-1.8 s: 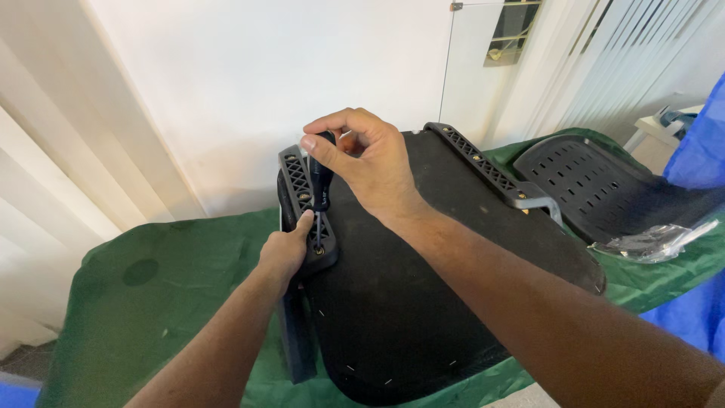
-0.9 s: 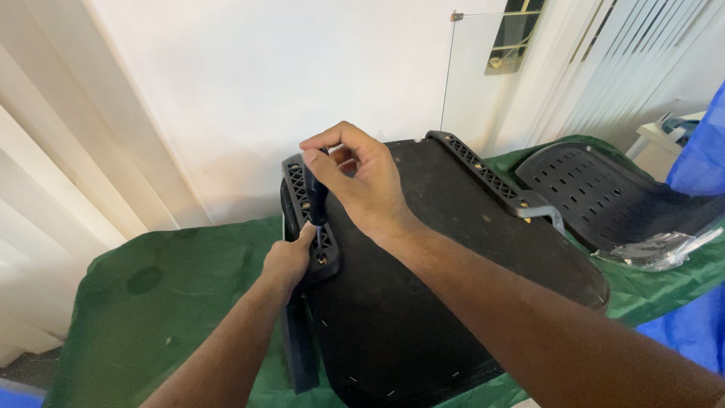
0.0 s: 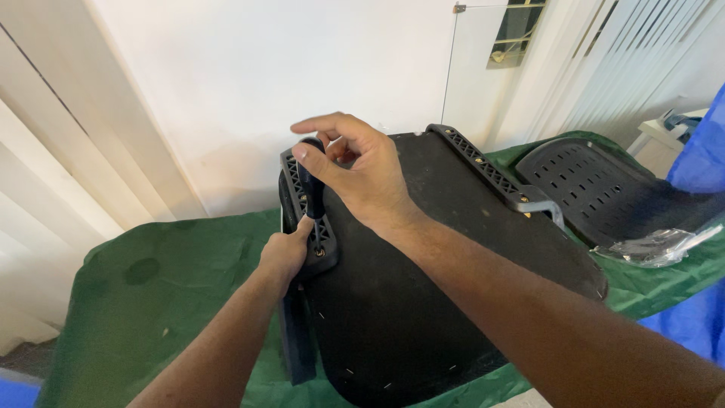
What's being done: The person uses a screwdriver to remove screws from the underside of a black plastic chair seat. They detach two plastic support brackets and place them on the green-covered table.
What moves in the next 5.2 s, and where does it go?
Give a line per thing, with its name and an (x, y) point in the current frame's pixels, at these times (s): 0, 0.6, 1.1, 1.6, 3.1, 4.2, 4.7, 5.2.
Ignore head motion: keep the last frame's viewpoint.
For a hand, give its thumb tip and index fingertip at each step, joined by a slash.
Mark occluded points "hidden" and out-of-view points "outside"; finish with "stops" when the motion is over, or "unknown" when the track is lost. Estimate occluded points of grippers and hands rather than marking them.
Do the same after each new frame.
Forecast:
right hand: (299, 157)/(296, 137) (294, 158)/(296, 139) (293, 156)/(291, 139) (300, 153)/(292, 141) (291, 167)/(293, 144) (284, 164)/(287, 142) (297, 148)/(293, 135) (298, 151)/(291, 133)

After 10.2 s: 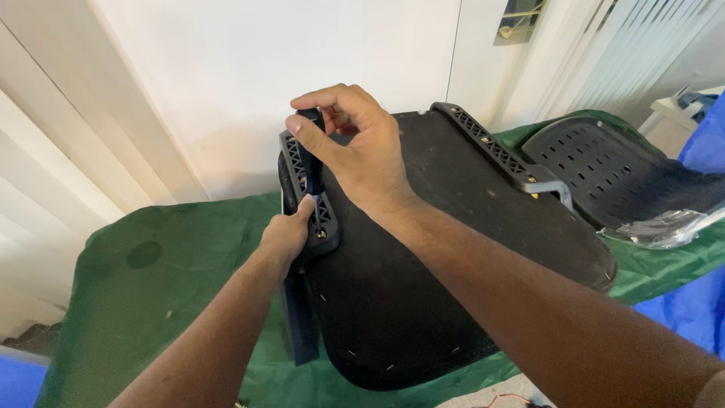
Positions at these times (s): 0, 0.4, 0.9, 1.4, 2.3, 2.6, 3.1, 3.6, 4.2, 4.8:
right hand: (294, 128)/(295, 113) (293, 125)/(291, 114) (294, 123)/(298, 112) (288, 129)/(288, 113) (304, 117)/(294, 105) (291, 121)/(292, 108) (288, 122)/(286, 108) (286, 126)/(287, 111) (282, 138)/(289, 118) (289, 128)/(284, 112)

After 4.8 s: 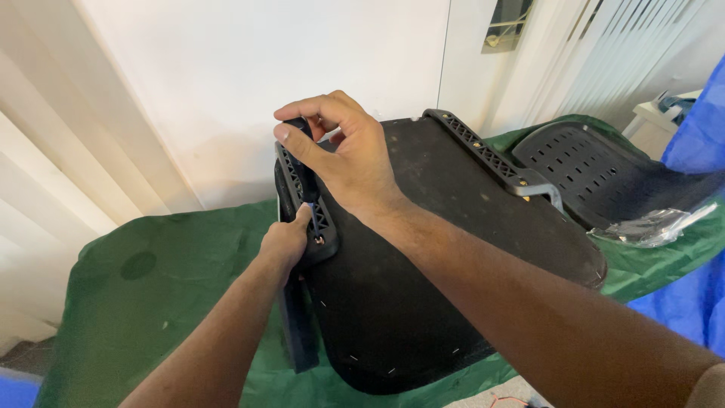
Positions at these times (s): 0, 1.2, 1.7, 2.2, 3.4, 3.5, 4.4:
right hand: (285, 136)/(280, 121) (298, 128)/(284, 120) (285, 131)/(281, 123) (296, 128)/(290, 115) stops

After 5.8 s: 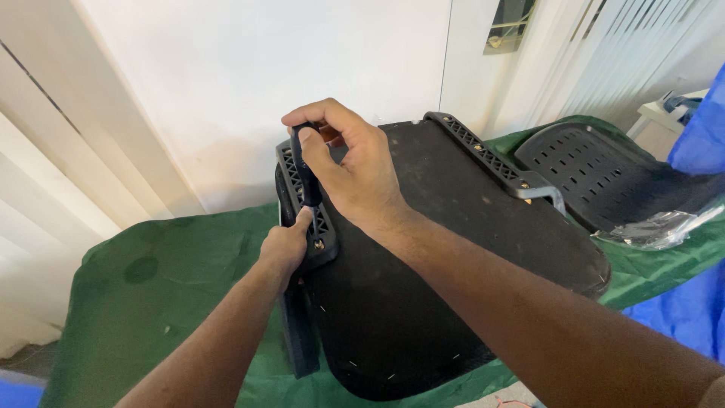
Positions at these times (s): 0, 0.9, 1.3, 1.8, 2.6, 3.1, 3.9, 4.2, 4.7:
right hand: (301, 135)/(286, 126) (285, 138)/(283, 124) (284, 145)/(279, 129) (297, 136)/(282, 125) (290, 137)/(286, 119) (286, 139)/(287, 129) (302, 134)/(290, 111) (292, 143)/(289, 126) (300, 139)/(294, 121)

